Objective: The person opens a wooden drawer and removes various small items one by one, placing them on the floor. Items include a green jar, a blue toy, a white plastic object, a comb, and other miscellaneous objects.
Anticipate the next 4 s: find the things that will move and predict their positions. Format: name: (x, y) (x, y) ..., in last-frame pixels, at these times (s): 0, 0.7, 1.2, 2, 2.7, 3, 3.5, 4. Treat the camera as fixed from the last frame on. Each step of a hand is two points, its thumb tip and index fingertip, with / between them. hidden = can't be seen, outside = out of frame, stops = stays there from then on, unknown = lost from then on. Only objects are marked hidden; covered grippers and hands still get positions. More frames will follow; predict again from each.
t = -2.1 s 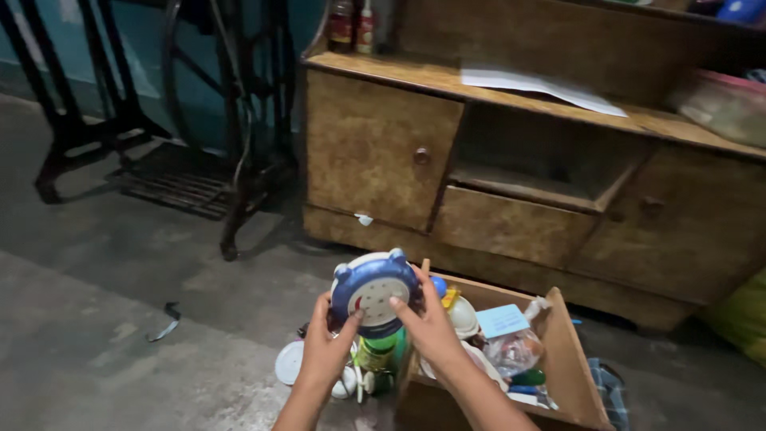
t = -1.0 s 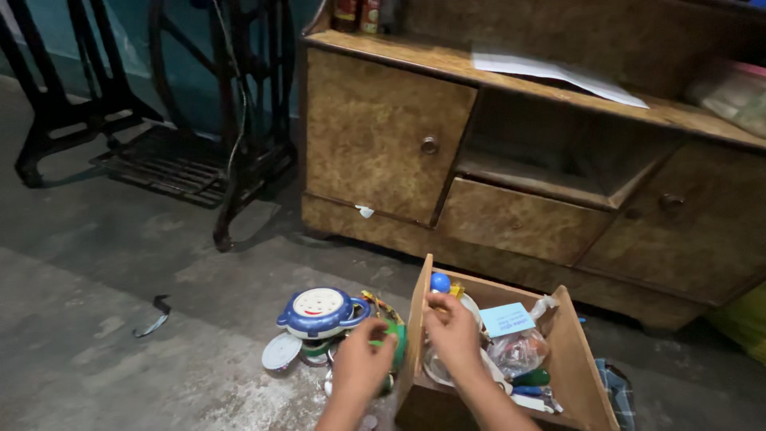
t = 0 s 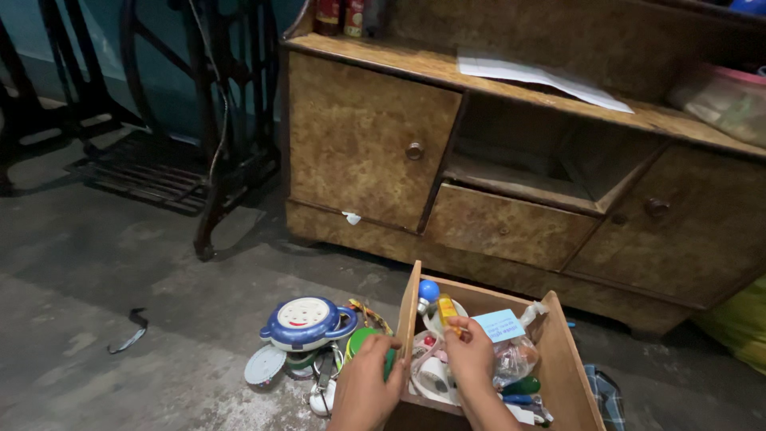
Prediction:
small yellow bottle with orange cap: (450, 314) (417, 324) (383, 337) (329, 340) (333, 350) stops
blue light bulb: (427, 292) (427, 292) (427, 292) (427, 292) (427, 292) (429, 293) (435, 304) (417, 307)
left hand: (401, 362)/(398, 344) (397, 353)/(367, 304) (376, 351)/(368, 337) (330, 347)/(318, 342) (412, 348)/(405, 321) (408, 340)/(399, 310) (403, 330)/(392, 305) (421, 337)/(409, 297)
right hand: (448, 333)/(449, 324) (455, 317)/(438, 320) (416, 334)/(411, 315) (349, 371)/(344, 337) (435, 317)/(448, 298) (425, 309)/(437, 282) (427, 308)/(444, 290) (429, 294)/(416, 300)

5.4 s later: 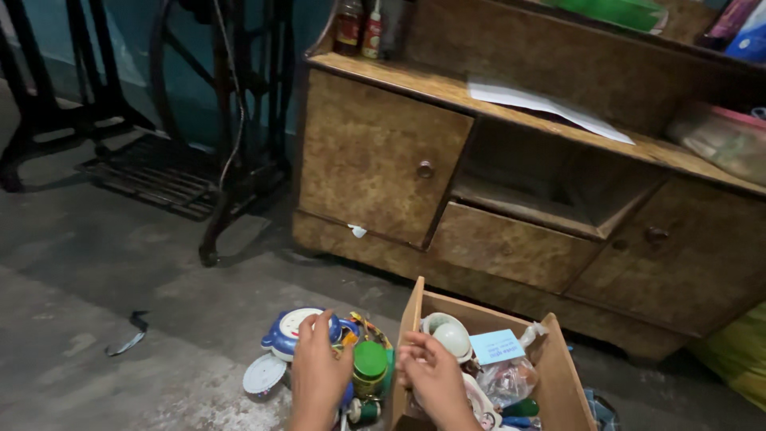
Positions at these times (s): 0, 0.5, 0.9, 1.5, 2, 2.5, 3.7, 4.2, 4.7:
cream mesh cloth: (463, 384) (463, 384) (463, 384) (464, 380) (467, 374) (487, 366) (500, 335) (514, 348) (518, 342)
white and pink straps: (478, 400) (478, 400) (478, 400) (475, 385) (481, 380) (491, 383) (479, 375) (494, 376) (505, 366)
left hand: (350, 343)/(327, 308) (426, 377)/(427, 339) (442, 390)/(449, 368) (453, 405)/(441, 359) (445, 392)/(455, 354) (465, 349)/(459, 341) (458, 342)/(450, 317) (470, 351)/(454, 300) (508, 369)/(475, 303)
right hand: (406, 358)/(405, 337) (486, 365)/(487, 354) (489, 378)/(487, 367) (465, 392)/(472, 377) (480, 388)/(473, 373) (497, 357)/(498, 343) (509, 354)/(505, 354) (547, 356)/(543, 343) (519, 363)/(521, 360)

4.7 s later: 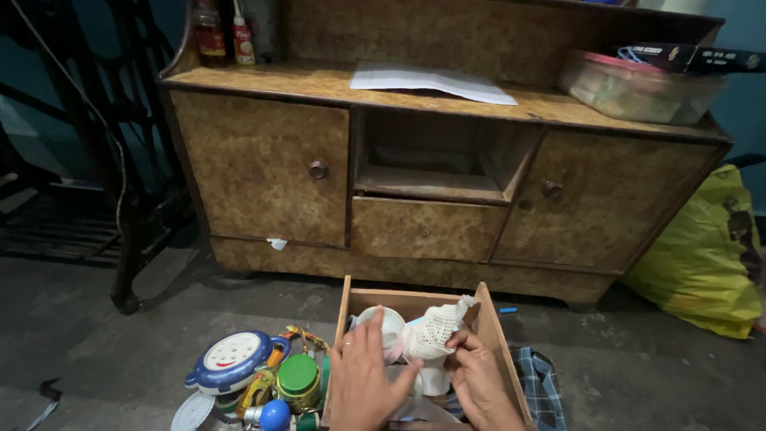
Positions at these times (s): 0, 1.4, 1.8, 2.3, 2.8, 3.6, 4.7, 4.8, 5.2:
cream mesh cloth: (433, 332) (184, 386) (174, 382) stops
white and pink straps: (405, 365) (371, 386) (363, 366) (358, 369) (350, 361) (264, 345) (255, 304) stops
left hand: (420, 363)/(378, 304) (191, 375)/(194, 370) (325, 380)/(315, 362) (335, 387)/(326, 361) (360, 410)/(317, 330) (246, 344)/(232, 343) (336, 360)/(328, 337) (338, 365)/(330, 341) (329, 360)/(328, 349)
right hand: (450, 348)/(450, 345) (273, 389)/(269, 356) (358, 377)/(376, 336) (342, 388)/(349, 338) (362, 355)/(357, 344) (295, 400)/(310, 323) (371, 368)/(380, 332) (371, 375)/(376, 339) (379, 366)/(383, 356)

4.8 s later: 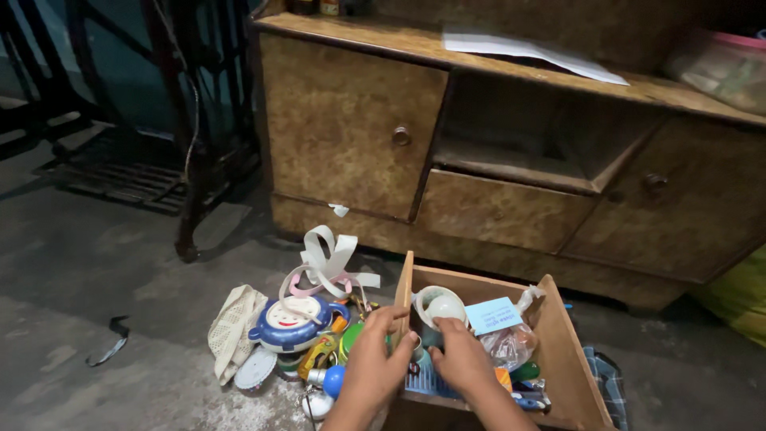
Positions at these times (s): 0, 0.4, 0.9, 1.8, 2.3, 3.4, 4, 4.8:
wide white tape roll: (439, 308) (445, 314) (449, 318) (488, 305) (448, 327) (399, 325) (309, 307) (294, 312)
left hand: (412, 336)/(403, 311) (402, 329)/(399, 318) (404, 336)/(402, 324) (404, 333)/(400, 324) (440, 352)/(401, 292) (405, 322)/(377, 308) (311, 313)/(290, 322) (374, 319)/(363, 311)
right hand: (432, 349)/(438, 314) (440, 342)/(443, 332) (438, 353)/(440, 335) (531, 310)/(507, 317) (492, 313)/(463, 320) (408, 381)/(410, 336) (342, 356)/(339, 298) (391, 321)/(394, 295)

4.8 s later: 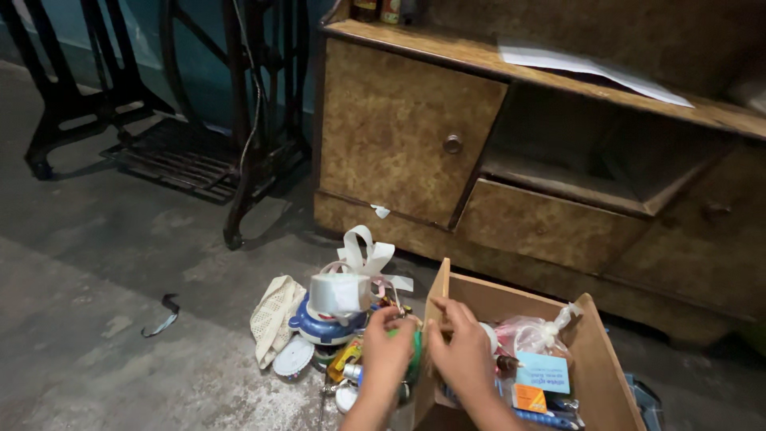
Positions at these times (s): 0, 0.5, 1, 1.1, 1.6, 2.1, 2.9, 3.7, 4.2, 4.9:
white light bulb: (486, 339) (470, 338) (478, 328) (484, 316) (408, 316) (414, 310) (417, 297) stops
blue wide-tooth comb: (527, 415) (527, 415) (527, 415) (527, 415) (527, 415) (527, 415) (527, 415) (479, 366) (474, 367) (479, 345)
yellow masking tape roll: (465, 330) (465, 330) (465, 330) (465, 330) (465, 330) (465, 330) (465, 330) (475, 327) (474, 329) (478, 314)
left hand: (413, 320)/(401, 312) (423, 332)/(407, 311) (421, 327)/(405, 305) (417, 322)/(401, 303) (410, 317)/(393, 300) (412, 322)/(398, 305) (429, 330)/(420, 317) (425, 327)/(417, 318) (424, 326)/(416, 318) (416, 320)/(409, 311)
right hand: (431, 324)/(436, 299) (466, 356)/(481, 319) (464, 342)/(481, 315) (470, 327)/(490, 306) (407, 341)/(415, 295) (417, 340)/(409, 289) (447, 406)/(449, 341) (445, 395)/(447, 338) (444, 397)/(446, 343) (453, 361)/(468, 350)

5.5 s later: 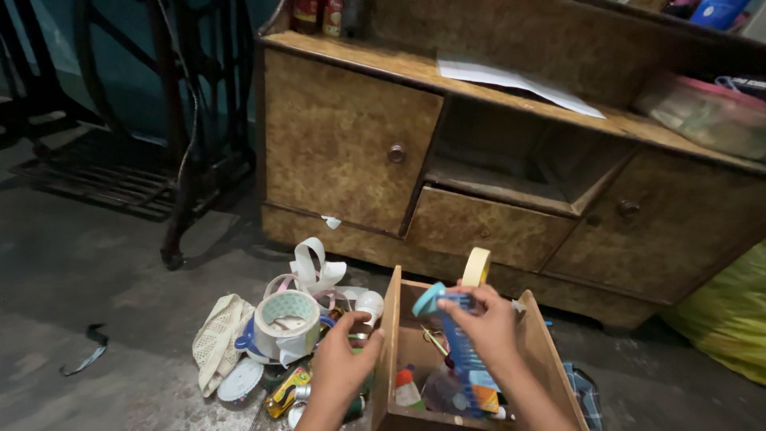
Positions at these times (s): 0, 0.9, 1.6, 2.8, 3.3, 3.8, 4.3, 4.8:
blue wide-tooth comb: (462, 341) (372, 286) (278, 296) (261, 297) stops
yellow masking tape roll: (476, 269) (418, 226) (384, 314) (351, 316) stops
teal plastic funnel-shaped holder: (430, 300) (355, 242) (337, 317) (327, 301) hidden hidden hidden hidden
knotted plastic bag with red contents: (484, 336) (484, 336) (484, 336) (481, 331) (480, 330) (488, 340) (512, 352) (499, 349)
left hand: (380, 334)/(367, 318) (372, 327)/(378, 323) (295, 321)/(274, 301) (395, 363)/(388, 325) (404, 384)/(405, 373) (407, 381)/(405, 367) (532, 379)/(482, 309) (479, 356)/(471, 324)
right hand: (442, 303)/(447, 291) (387, 239)/(390, 244) (368, 327)/(370, 307) (465, 355)/(476, 322) (481, 366)/(478, 330) (507, 336)/(514, 329) (536, 359)/(533, 330) (510, 358)/(504, 336)

